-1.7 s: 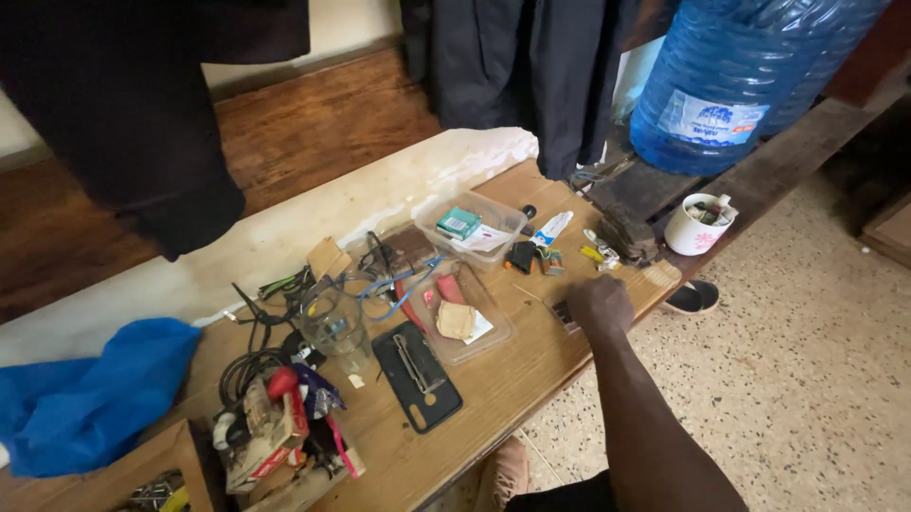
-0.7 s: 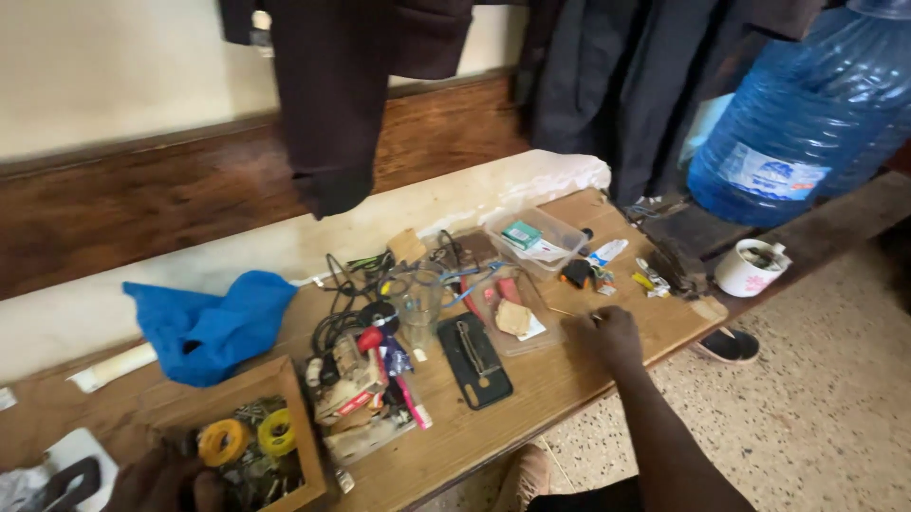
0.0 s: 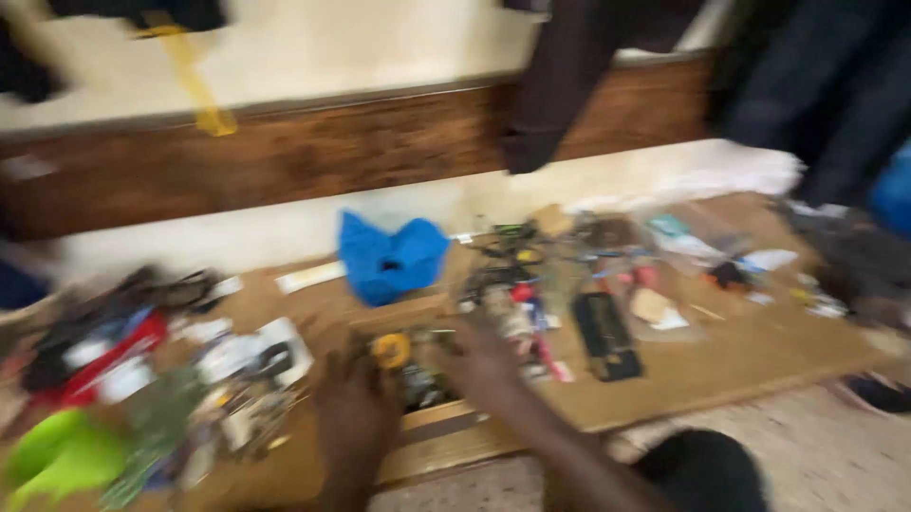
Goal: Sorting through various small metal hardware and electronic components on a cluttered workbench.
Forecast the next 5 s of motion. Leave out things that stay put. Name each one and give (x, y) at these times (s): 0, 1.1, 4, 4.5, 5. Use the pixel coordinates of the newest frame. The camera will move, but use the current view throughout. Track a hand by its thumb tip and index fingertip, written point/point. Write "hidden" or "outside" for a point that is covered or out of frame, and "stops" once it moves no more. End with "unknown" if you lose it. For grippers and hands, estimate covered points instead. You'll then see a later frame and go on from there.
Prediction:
left hand: (385, 371)/(379, 364) (367, 377)/(367, 371) unknown
right hand: (424, 345)/(426, 323) (707, 324)/(697, 327) (781, 303)/(792, 308) outside outside

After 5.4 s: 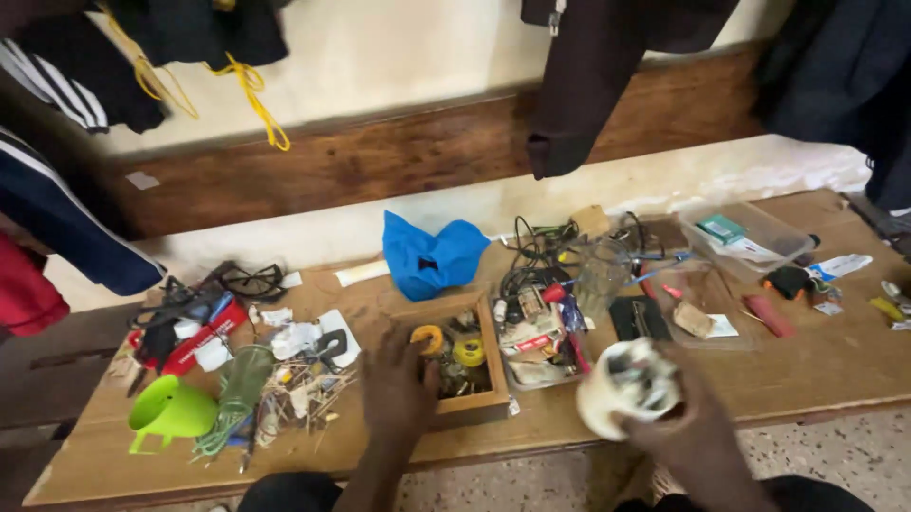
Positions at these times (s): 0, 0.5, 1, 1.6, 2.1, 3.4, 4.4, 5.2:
white mug filled with small parts: (631, 387) (577, 431) (654, 416) (632, 411) (676, 392) (710, 367) stops
worn red and white cardboard carton: (530, 327) (530, 327) (530, 327) (530, 327) (530, 327) (519, 347) (559, 337) (454, 435)
left hand: (433, 362)/(429, 346) (439, 379)/(440, 351) (431, 382)/(431, 357) (429, 381)/(431, 371) (427, 381)/(428, 364) (511, 365)/(497, 345) (423, 376)/(460, 365) (397, 435)/(441, 426)
right hand: (620, 423)/(655, 358) (562, 467)/(591, 404) (631, 447)/(679, 384) (611, 443)/(666, 379) (649, 425)/(716, 362) (535, 328)/(551, 315) (583, 356)/(573, 340) (481, 431)/(481, 429)

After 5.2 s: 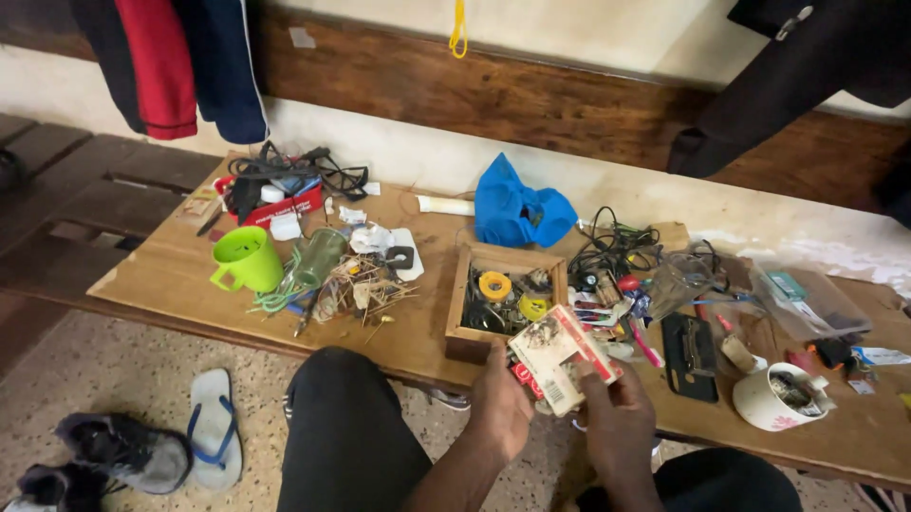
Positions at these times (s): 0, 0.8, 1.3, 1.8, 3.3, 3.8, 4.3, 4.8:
worn red and white cardboard carton: (564, 358) (563, 363) (634, 356) (653, 351) (638, 358) (632, 344) (597, 344) (580, 363)
pair of small red packets: (525, 378) (520, 384) (533, 375) (532, 381) (543, 323) (531, 322) stops
left hand: (499, 344)/(535, 352) (498, 346)/(529, 356) (498, 343)/(511, 355) (504, 348)/(507, 357) (528, 294)/(523, 292) (509, 314)/(519, 307) (618, 402)/(606, 375) (577, 389)/(577, 370)
right hand: (583, 365)/(577, 366) (579, 381)/(598, 370) (666, 370)/(650, 358) (668, 370)/(635, 352) (682, 370)/(662, 363) (670, 356)/(642, 348) (632, 358)/(610, 351) (596, 390)/(595, 371)

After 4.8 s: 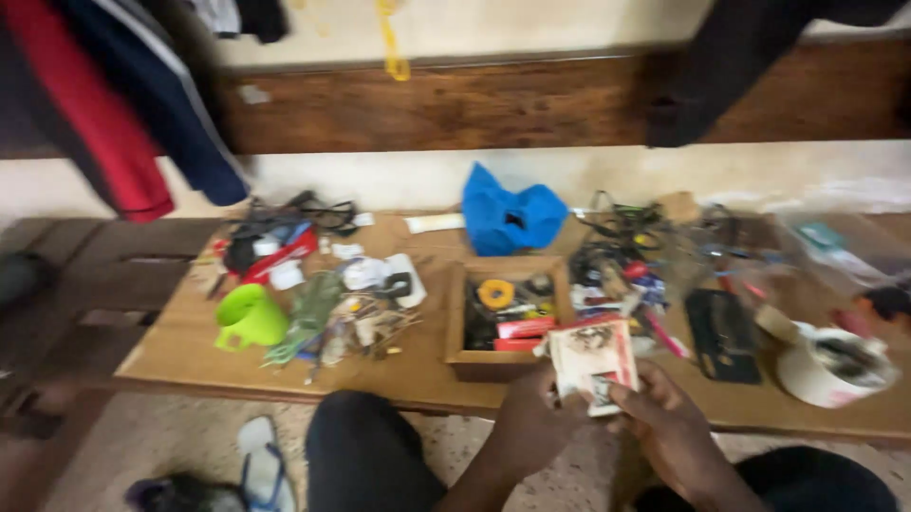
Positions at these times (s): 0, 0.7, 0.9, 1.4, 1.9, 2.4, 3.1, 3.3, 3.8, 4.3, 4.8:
worn red and white cardboard carton: (592, 364) (424, 273) (422, 284) (416, 314) stops
small tool with red knob: (635, 270) (635, 270) (635, 270) (635, 270) (635, 270) (635, 270) (638, 267) (527, 271) (480, 280) stops
left hand: (588, 396)/(587, 374) (419, 308)/(392, 288) (360, 294)/(361, 287) (570, 349)/(576, 339) (577, 349)/(585, 341) (578, 341)/(582, 339) (491, 329)/(503, 314) (475, 325)/(474, 321) (509, 322)/(516, 304) (471, 324)/(482, 278) (457, 305)/(462, 277)
right hand: (616, 389)/(613, 368) (625, 373)/(619, 371) (668, 363)/(660, 364) (686, 324)/(678, 335) (671, 328)/(676, 348) (704, 319)/(697, 338) (623, 315)/(635, 277) (535, 316)/(533, 287) (644, 280)/(636, 287) (613, 313)/(594, 290) (604, 306)/(601, 299)

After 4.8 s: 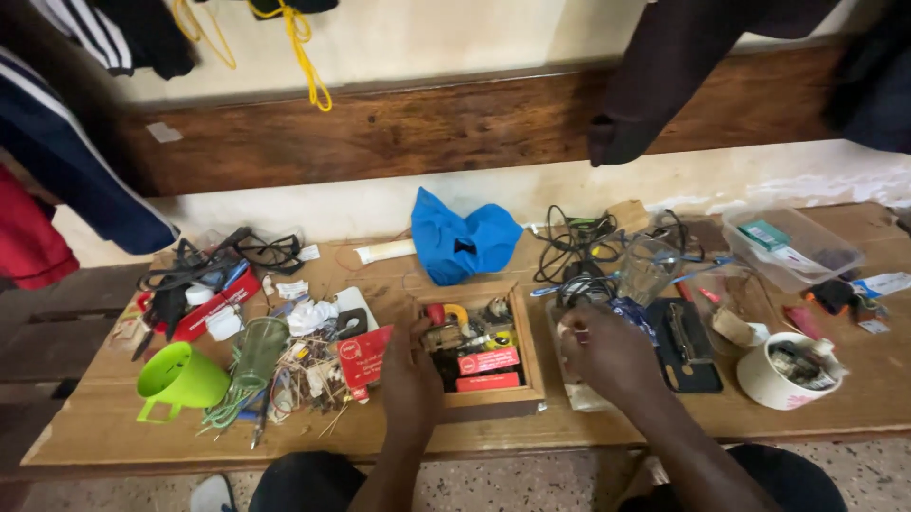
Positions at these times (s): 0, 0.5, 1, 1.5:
left hand: (413, 346)/(417, 315) (466, 353)/(465, 328) stops
right hand: (566, 335)/(563, 326) (501, 342)/(493, 348) (620, 355)/(611, 349) (629, 348)/(627, 353)

